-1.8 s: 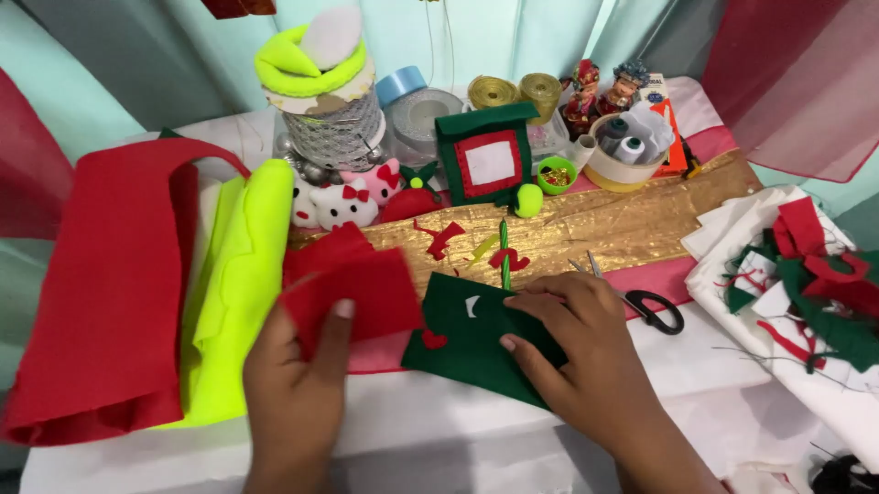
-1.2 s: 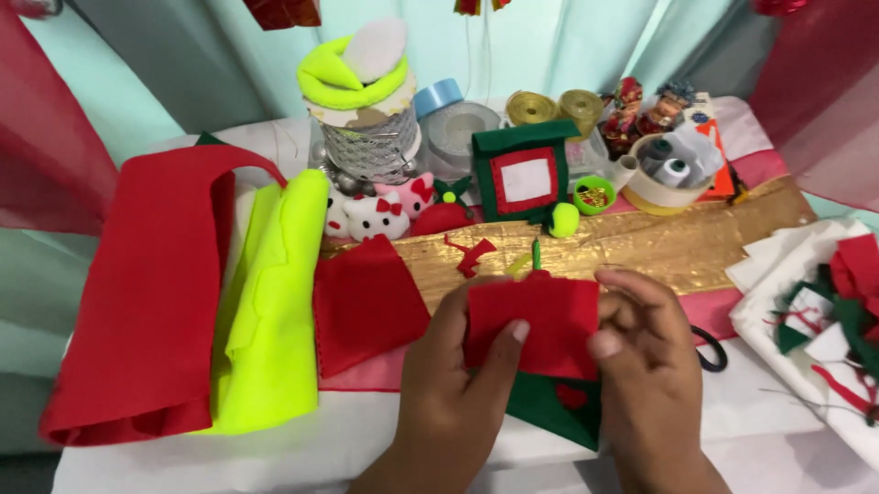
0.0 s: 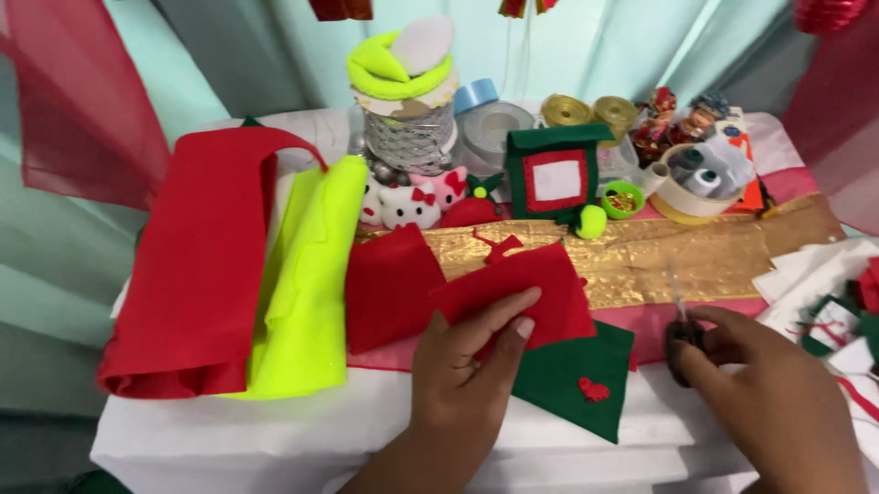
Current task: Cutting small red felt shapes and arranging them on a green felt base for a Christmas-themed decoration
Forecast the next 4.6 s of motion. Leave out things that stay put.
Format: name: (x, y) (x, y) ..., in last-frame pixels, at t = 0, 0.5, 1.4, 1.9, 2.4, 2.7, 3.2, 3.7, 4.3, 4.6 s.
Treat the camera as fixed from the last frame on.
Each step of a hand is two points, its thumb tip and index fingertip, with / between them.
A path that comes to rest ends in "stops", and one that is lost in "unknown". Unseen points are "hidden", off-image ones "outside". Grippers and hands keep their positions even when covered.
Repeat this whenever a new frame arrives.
red felt rectangle: (514, 301) (515, 294) (521, 295) (524, 295) (540, 305) (537, 304) (555, 317) (553, 310) (562, 325) (563, 325)
black-handled scissors: (683, 333) (594, 393) (611, 383) (620, 383) (635, 381) (630, 383) (644, 382) (639, 372) (643, 359) (640, 353)
left hand: (525, 322)/(538, 292) (533, 327)/(521, 272) (537, 325)/(526, 271) (540, 322)/(527, 269) (554, 338)/(545, 277) (551, 334)/(542, 275) (566, 348)/(562, 285) (564, 342)/(558, 280) (565, 355)/(570, 295) (566, 353)/(570, 294)
right hand: (683, 353)/(692, 317) (606, 442)/(595, 372) (601, 422)/(598, 362) (600, 414)/(600, 358) (608, 412)/(610, 314) (606, 401)/(615, 313) (612, 409)/(623, 309) (608, 395)/(622, 310) (614, 395)/(625, 302) (616, 378)/(637, 304)

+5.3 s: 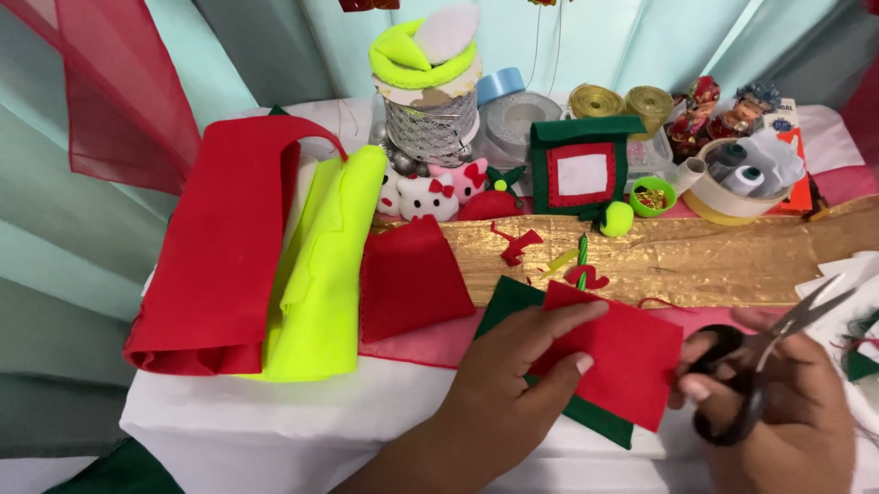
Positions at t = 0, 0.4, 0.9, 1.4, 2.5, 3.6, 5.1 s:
red felt rectangle: (611, 354) (611, 368) (590, 363) (608, 396) (598, 383) (617, 351) (502, 290)
black-handled scissors: (753, 360) (727, 363) (688, 360) (713, 364) (703, 355) (722, 364) (608, 402)
left hand: (585, 357)/(601, 304) (577, 358)/(608, 306) (572, 345)/(574, 278) (588, 354)/(612, 306) (606, 369)/(607, 328) (569, 359)/(601, 354) (493, 303)/(499, 277)
right hand: (682, 384)/(738, 319) (654, 368)/(721, 332) (633, 387)/(673, 336) (654, 386)/(696, 341) (639, 384)/(685, 324) (649, 367)/(714, 338) (580, 435)/(587, 364)

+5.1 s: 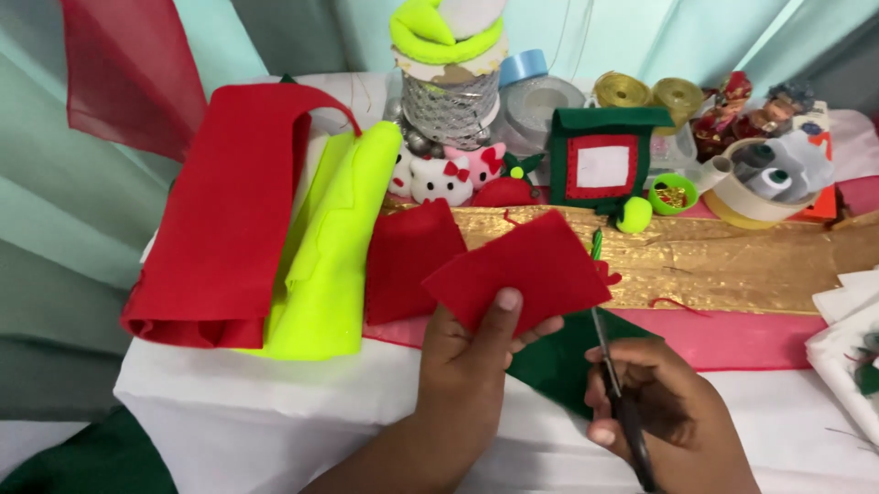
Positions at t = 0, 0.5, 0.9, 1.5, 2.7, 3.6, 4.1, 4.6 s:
red felt rectangle: (519, 277) (553, 288) (550, 288) (548, 287) (545, 289) (580, 321) (578, 328) (567, 323)
black-handled scissors: (617, 398) (615, 391) (614, 387) (610, 389) (604, 385) (622, 381) (628, 375) (636, 364)
left hand: (510, 290)/(516, 263) (541, 303)/(545, 288) (542, 304)/(546, 282) (538, 303)/(542, 276) (537, 307)/(540, 279) (577, 330)/(580, 313) (586, 341)/(586, 306) (578, 333)/(573, 283)
right hand: (586, 429)/(596, 359) (586, 424)/(594, 355) (585, 423)/(595, 352) (580, 427)/(589, 353) (573, 416)/(586, 339) (597, 405)/(630, 299) (605, 391)/(646, 291) (612, 380)/(641, 301)

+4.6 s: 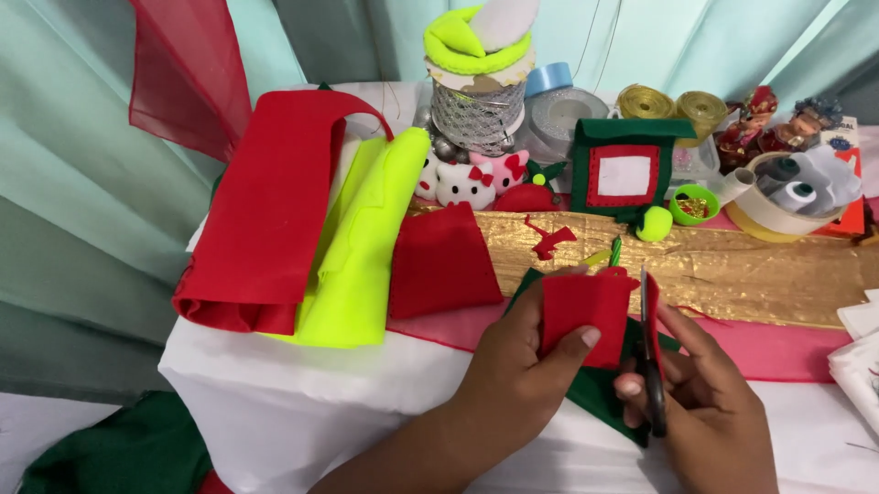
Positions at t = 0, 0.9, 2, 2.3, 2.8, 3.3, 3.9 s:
red felt rectangle: (584, 320) (531, 298) stops
black-handled scissors: (651, 365) (711, 359) (719, 388) (716, 376) (723, 372) (723, 390) (716, 378)
small red felt strip: (654, 322) (630, 324) (635, 371) (631, 363) (635, 349) (625, 357) (623, 352)
left hand: (594, 327)/(591, 282) (615, 347)/(614, 337) (624, 363)/(621, 357) (621, 363)/(613, 353) (638, 383)/(634, 330) (629, 376)/(632, 323) (637, 386)/(633, 325)
right hand: (627, 380)/(658, 304) (649, 377)/(712, 318) (648, 408)/(713, 354) (648, 385)/(716, 345) (658, 384)/(748, 352) (645, 395)/(723, 364) (644, 380)/(718, 355)

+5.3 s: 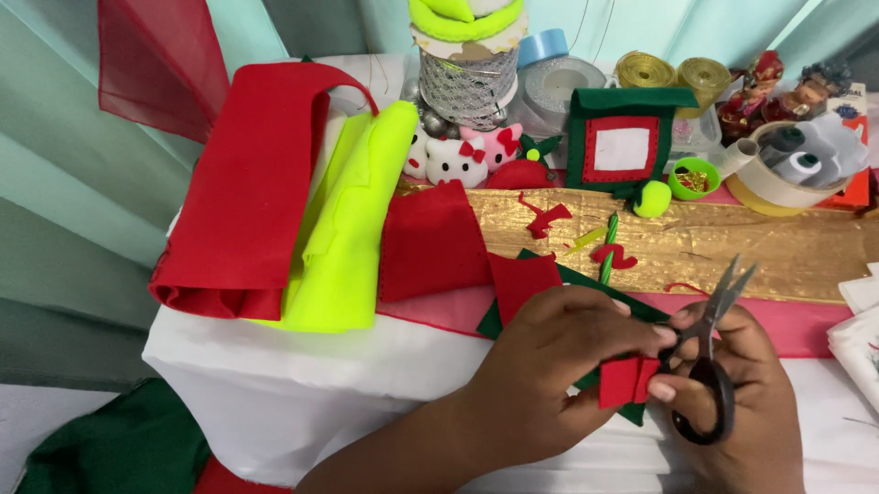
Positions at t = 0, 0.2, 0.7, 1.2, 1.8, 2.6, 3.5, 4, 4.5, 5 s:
black-handled scissors: (705, 350) (705, 352) (703, 362) (622, 381) (628, 383) (635, 413) (644, 434) (650, 431) (640, 429) (642, 428)
small red felt strip: (628, 380) (623, 374) (609, 340) (557, 305) (565, 310) (568, 328) (606, 341) (627, 333) (620, 337) (621, 342)
left hand: (625, 370)/(660, 337) (617, 372)/(629, 309) (625, 359)/(625, 286) (580, 316)/(560, 262) (586, 321)/(569, 263) (601, 354)/(579, 265) (601, 367)/(576, 258) (608, 363)/(583, 269) (607, 373)/(592, 290) (607, 379)/(594, 282)
right hand: (649, 382)/(681, 323) (646, 380)/(684, 319) (634, 375)/(691, 334) (585, 416)/(604, 354) (593, 419)/(607, 352) (594, 449)/(614, 375) (603, 466)/(621, 413) (610, 458)/(623, 408) (597, 476)/(613, 410) (599, 470)/(617, 407)

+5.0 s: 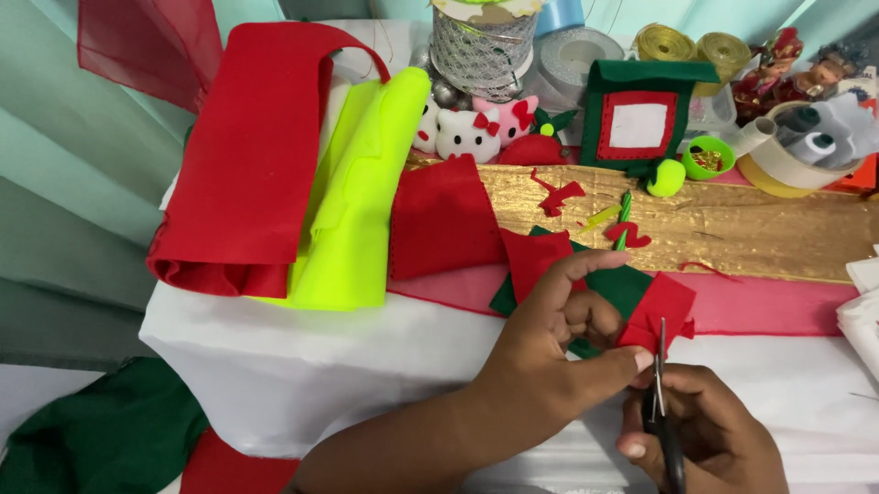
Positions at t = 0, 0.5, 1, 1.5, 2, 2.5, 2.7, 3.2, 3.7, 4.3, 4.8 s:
black-handled scissors: (659, 405) (665, 411) (666, 408) (667, 409) (669, 416) (673, 414) (675, 414) (684, 419) (681, 417) (683, 413) (686, 408)
small red felt strip: (657, 317) (662, 319) (665, 322) (676, 332) (672, 333) (675, 350) (673, 347) (664, 344) (660, 342) (668, 350) (645, 352)
left hand: (643, 355)/(625, 257) (651, 362)/(636, 266) (641, 351)/(624, 255) (635, 339)/(612, 246) (633, 337)/(610, 251) (634, 354)/(617, 256) (632, 353)/(614, 254) (633, 356)/(614, 248) (636, 353)/(615, 248) (638, 364)/(618, 249) (639, 360)/(614, 245)
right hand: (616, 446)/(634, 384) (633, 455)/(641, 392) (626, 450)/(639, 386) (624, 451)/(639, 393) (632, 461)/(639, 403) (640, 465)/(651, 394) (645, 467)/(652, 392) (656, 475)/(657, 413) (651, 472)/(653, 407) (653, 466)/(649, 393) (657, 456)/(666, 400)

